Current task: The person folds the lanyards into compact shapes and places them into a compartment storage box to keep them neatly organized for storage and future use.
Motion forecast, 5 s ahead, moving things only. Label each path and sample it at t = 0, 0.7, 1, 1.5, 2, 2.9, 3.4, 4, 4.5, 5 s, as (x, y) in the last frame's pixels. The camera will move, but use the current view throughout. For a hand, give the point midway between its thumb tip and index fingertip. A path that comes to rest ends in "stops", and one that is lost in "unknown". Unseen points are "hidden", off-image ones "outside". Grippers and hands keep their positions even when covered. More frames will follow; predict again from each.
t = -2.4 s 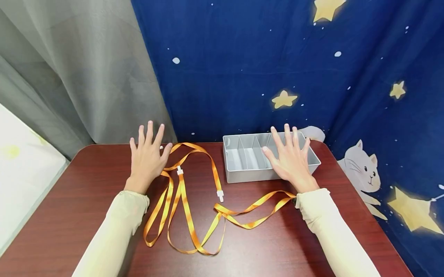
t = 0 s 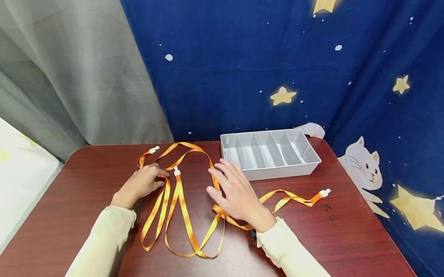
orange lanyard with white clip: (162, 195) (161, 195) (163, 194) (168, 190) (170, 188) (173, 184) (177, 178) (180, 172) (182, 171) (182, 169)
left hand: (162, 180) (162, 182) (163, 182) (163, 173) (165, 167) (170, 160) (172, 156) (174, 147) (171, 141) (169, 138)
right hand: (205, 180) (195, 184) (194, 185) (190, 185) (183, 185) (173, 181) (175, 177) (176, 175) (180, 173) (182, 175)

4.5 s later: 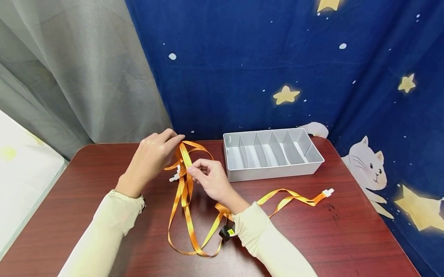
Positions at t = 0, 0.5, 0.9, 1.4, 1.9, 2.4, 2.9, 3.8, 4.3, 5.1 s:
orange lanyard with white clip: (185, 169) (185, 168) (188, 164) (188, 161) (191, 163) (195, 166) (195, 169) (194, 173) stops
left hand: (174, 140) (172, 136) (172, 131) (177, 130) (183, 133) (188, 135) (190, 140) (194, 144) (190, 141) (186, 137)
right hand: (183, 171) (185, 173) (187, 171) (187, 170) (188, 168) (191, 162) (188, 161) (185, 171) (187, 177) (186, 181)

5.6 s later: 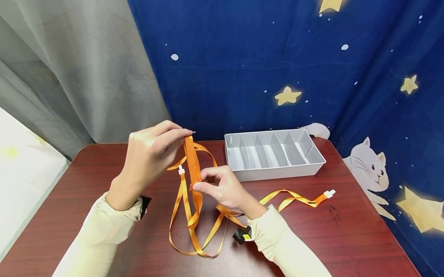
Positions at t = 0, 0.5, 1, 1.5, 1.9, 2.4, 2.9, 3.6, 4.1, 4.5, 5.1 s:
orange lanyard with white clip: (195, 176) (202, 176) (208, 177) (215, 169) (221, 169) (222, 170) (222, 167) (223, 166) (225, 165) (227, 161) (223, 161)
left hand: (182, 133) (180, 134) (185, 136) (189, 140) (190, 153) (198, 154) (204, 161) (211, 167) (219, 178) (221, 178) (218, 169)
right hand: (192, 188) (199, 186) (205, 185) (213, 174) (220, 168) (224, 163) (224, 156) (226, 151) (226, 149) (226, 150) (219, 152)

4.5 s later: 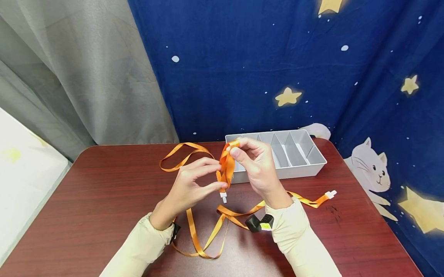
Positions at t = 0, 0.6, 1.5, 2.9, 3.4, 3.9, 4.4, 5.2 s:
orange lanyard with white clip: (228, 162) (224, 162) (226, 160) (224, 161) (220, 158) (219, 157) stops
left hand: (222, 178) (218, 170) (216, 170) (214, 170) (213, 166) (212, 163) (210, 162) (209, 158)
right hand: (226, 150) (220, 153) (230, 148) (237, 153) (230, 157) (216, 167) (213, 173) (213, 175)

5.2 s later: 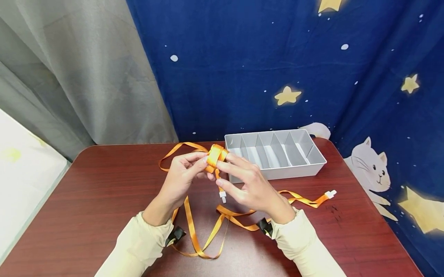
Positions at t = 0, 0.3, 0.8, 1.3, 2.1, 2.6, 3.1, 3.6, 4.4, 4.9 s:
orange lanyard with white clip: (216, 157) (215, 157) (212, 160) (211, 165) (211, 170) (213, 170) (215, 168) (216, 166) (221, 171) (228, 169)
left hand: (208, 158) (206, 157) (208, 160) (207, 165) (207, 173) (209, 173) (208, 168) (208, 166) (212, 175) (218, 171)
right hand: (212, 175) (211, 174) (208, 179) (206, 184) (206, 193) (215, 169) (218, 167) (217, 163) (213, 169) (222, 166)

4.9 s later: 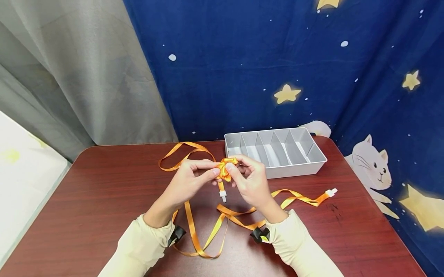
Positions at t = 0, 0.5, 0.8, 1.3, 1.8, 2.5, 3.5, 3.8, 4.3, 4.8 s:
orange lanyard with white clip: (228, 168) (229, 168) (237, 158) (242, 155) (247, 156) (244, 155) (240, 157) (240, 157) (236, 155) (234, 157)
left hand: (217, 170) (217, 166) (217, 158) (229, 173) stops
right hand: (221, 165) (221, 165) (233, 154) (240, 151) (244, 151) (241, 152) (235, 154) stops

